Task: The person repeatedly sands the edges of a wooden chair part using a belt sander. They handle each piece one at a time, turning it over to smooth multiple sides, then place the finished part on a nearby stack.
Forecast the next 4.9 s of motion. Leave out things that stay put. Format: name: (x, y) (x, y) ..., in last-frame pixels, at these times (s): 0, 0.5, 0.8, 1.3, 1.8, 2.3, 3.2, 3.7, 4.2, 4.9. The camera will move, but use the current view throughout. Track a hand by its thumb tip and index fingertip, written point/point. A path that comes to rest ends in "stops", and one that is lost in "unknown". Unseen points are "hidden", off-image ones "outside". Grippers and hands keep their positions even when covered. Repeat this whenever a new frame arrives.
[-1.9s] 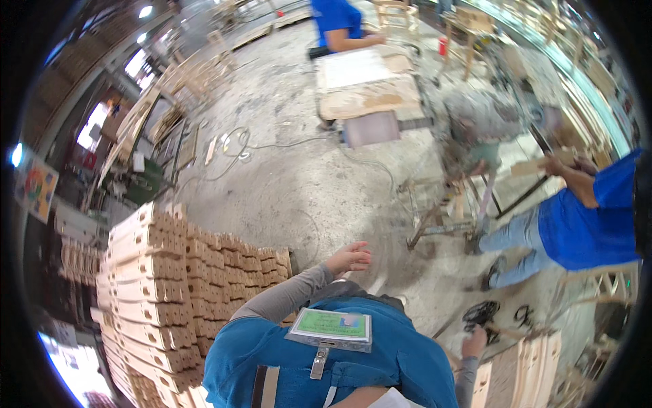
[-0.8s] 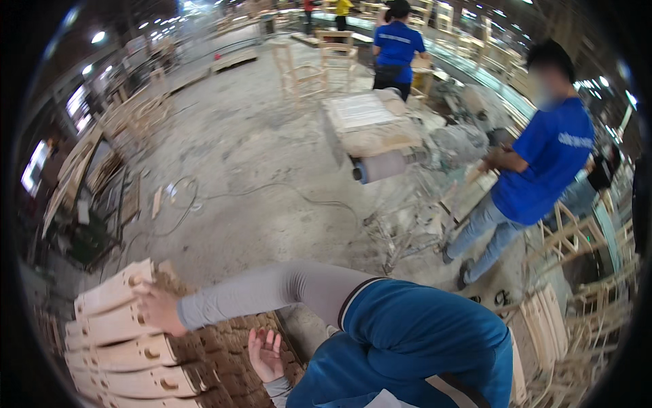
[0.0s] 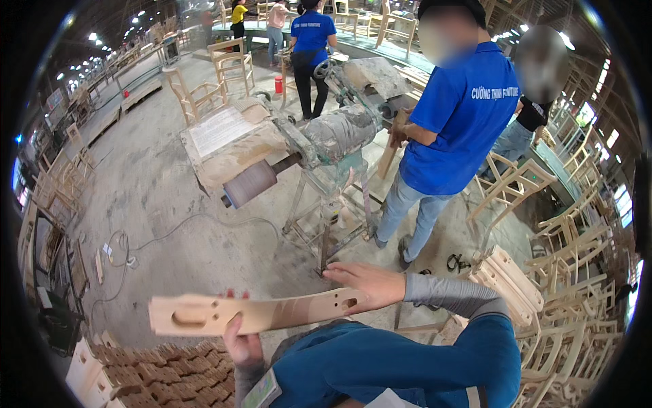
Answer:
curved wooden chair part with slots: (267, 313) (371, 258) (366, 269) (316, 247) (291, 232) (287, 226) (289, 228) (289, 226) (292, 228) (308, 249)
left hand: (234, 323)/(218, 297) (352, 254)/(356, 232) (334, 244)/(328, 241) (286, 223)/(289, 225) (269, 211)/(277, 213) (265, 208)/(275, 210) (270, 209)/(280, 211) (265, 206)/(276, 209) (268, 208)/(280, 210) (269, 211)/(283, 220)
right hand: (348, 312)/(325, 274) (403, 270)/(377, 285) (381, 278)/(369, 276) (328, 253)/(322, 249) (295, 230)/(299, 239) (289, 222)/(294, 231) (294, 228)/(301, 231) (289, 223)/(295, 224) (295, 227)/(300, 225) (324, 263)/(323, 249)

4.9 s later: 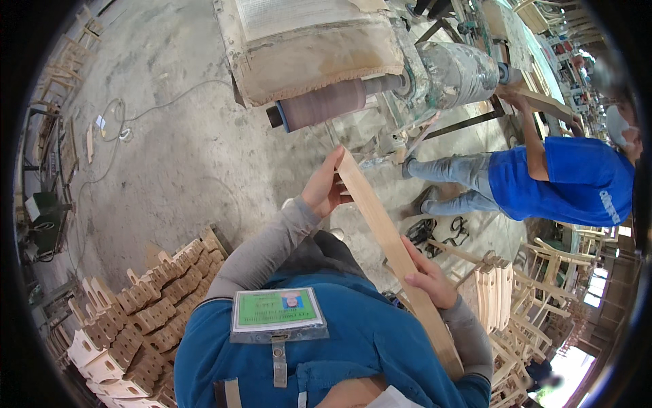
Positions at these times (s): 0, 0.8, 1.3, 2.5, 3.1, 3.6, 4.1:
curved wooden chair part with slots: (398, 255) (393, 220) (402, 236) (394, 243) (389, 222) (387, 226) (389, 240)
left hand: (346, 152)/(356, 164) (343, 141)/(355, 148) (357, 159)/(366, 163) (347, 158)/(356, 159) (330, 134)/(341, 134) (333, 138)/(346, 138) (348, 155)/(359, 163)
right hand: (407, 276)/(403, 239) (387, 205)/(381, 185) (404, 234)/(393, 207) (415, 234)/(380, 243) (396, 197)/(362, 210) (401, 208)/(368, 221) (392, 241)/(389, 219)

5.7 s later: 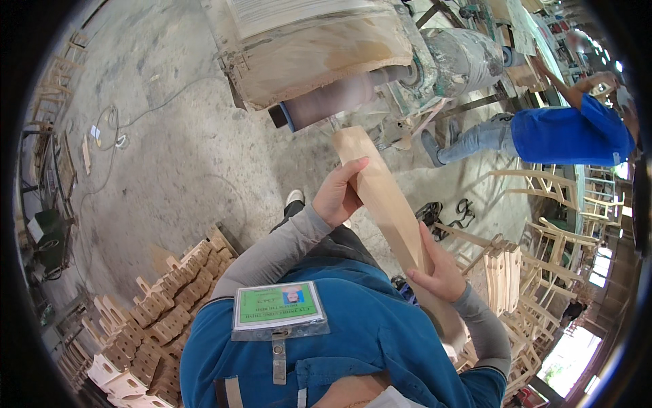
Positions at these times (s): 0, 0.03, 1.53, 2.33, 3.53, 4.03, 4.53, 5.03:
curved wooden chair part with slots: (399, 226) (401, 228) (432, 249) (433, 250) (403, 231) (399, 213) stops
left hand: (365, 160)/(373, 158) (365, 161)/(373, 157) (424, 215)/(419, 190) (404, 199)/(407, 191) (373, 167)/(373, 168) (354, 138)/(356, 142) (352, 132)/(355, 136) (351, 130)/(355, 134)
right hand: (410, 272)/(425, 221) (410, 276)/(428, 225) (441, 268)/(418, 261) (453, 288)/(438, 251) (422, 255)/(402, 241) (407, 215)/(394, 213) (403, 211)/(389, 211) (401, 210)/(388, 207)

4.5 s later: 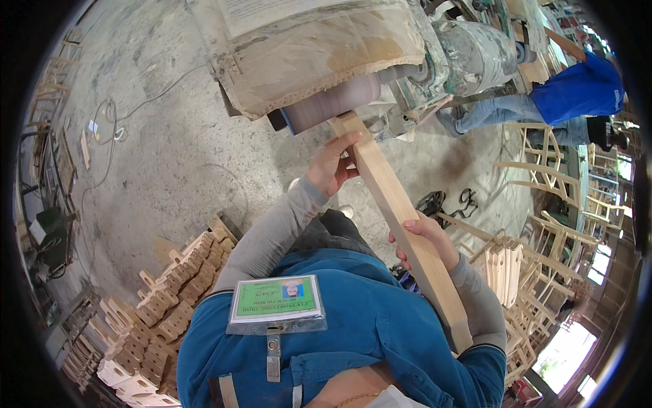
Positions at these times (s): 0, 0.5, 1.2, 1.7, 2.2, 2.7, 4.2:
curved wooden chair part with slots: (402, 219) (402, 220) (404, 228) (402, 220) (404, 229) (410, 236) (406, 210)
left hand: (357, 133)/(360, 135) (356, 131)/(359, 133) (364, 147)/(369, 149) (356, 130)/(360, 132) (359, 139)/(365, 141) (374, 151)/(384, 157) (362, 138)/(369, 130)
right hand: (408, 221)/(394, 218) (406, 220)/(393, 214) (413, 242)/(399, 233) (403, 221)/(391, 212) (407, 234)/(395, 208) (423, 282)/(420, 242) (411, 231)/(414, 189)

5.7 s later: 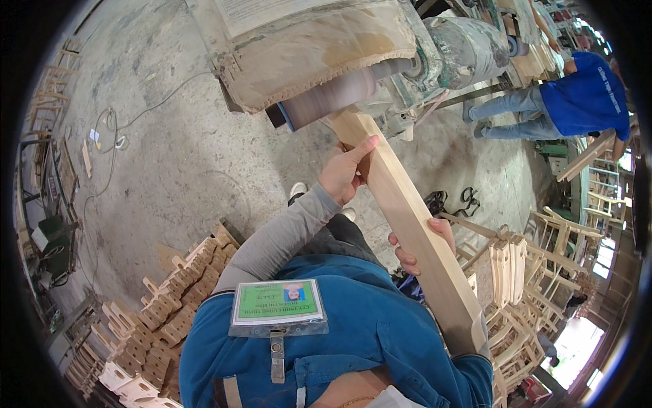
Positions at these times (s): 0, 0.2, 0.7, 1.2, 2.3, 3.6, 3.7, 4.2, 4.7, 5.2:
curved wooden chair part with slots: (411, 219) (419, 227) (404, 201) (344, 138) (403, 149) (345, 135) (343, 131) (352, 127) (421, 171) (476, 240)
left hand: (374, 139)/(363, 138) (384, 154)/(375, 152) (335, 153)/(344, 158) (288, 135)/(300, 133) (316, 120)/(326, 112) (293, 133)/(304, 131) (296, 131)/(304, 124) (299, 121)/(309, 115) (330, 130)/(350, 125) (438, 199)/(445, 191)
right hand: (435, 217)/(394, 219) (446, 234)/(407, 235) (507, 251)/(468, 221) (380, 154)/(385, 130) (461, 209)/(479, 181) (379, 150)/(387, 126) (370, 142)/(379, 118) (383, 142)/(391, 119) (477, 241)/(500, 217) (510, 307)/(529, 293)

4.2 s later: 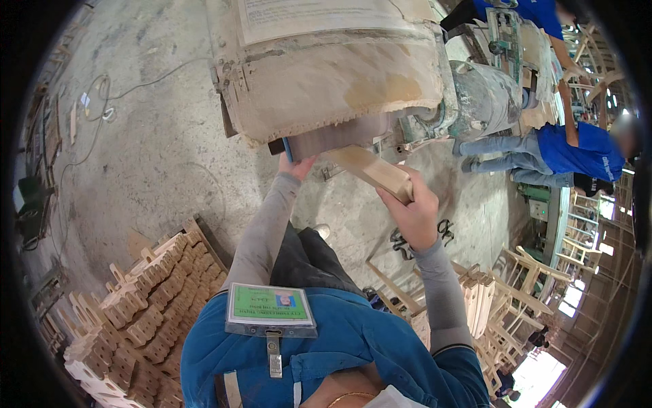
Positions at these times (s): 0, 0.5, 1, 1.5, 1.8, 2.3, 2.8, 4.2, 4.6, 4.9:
curved wooden chair part with slots: (348, 158) (415, 227) (453, 293) (446, 288) (462, 293) (468, 289) (486, 301) (433, 332) (440, 320) (440, 320)
left hand: (292, 137)/(304, 132) (327, 162)/(349, 159) (425, 254)/(432, 244) (453, 307)/(459, 285) (459, 324)/(467, 303) (492, 279)/(490, 265) (510, 258)/(507, 261) (450, 289)/(444, 278) (448, 288)/(442, 276) (444, 287)/(436, 274)
right hand: (382, 190)/(395, 167) (456, 301)/(483, 284) (474, 351)/(494, 341) (432, 347)/(460, 329) (432, 328)/(463, 307) (439, 317)/(457, 295) (458, 323)/(486, 310) (431, 337)/(438, 326) (442, 319)/(447, 310) (431, 314)/(439, 305)

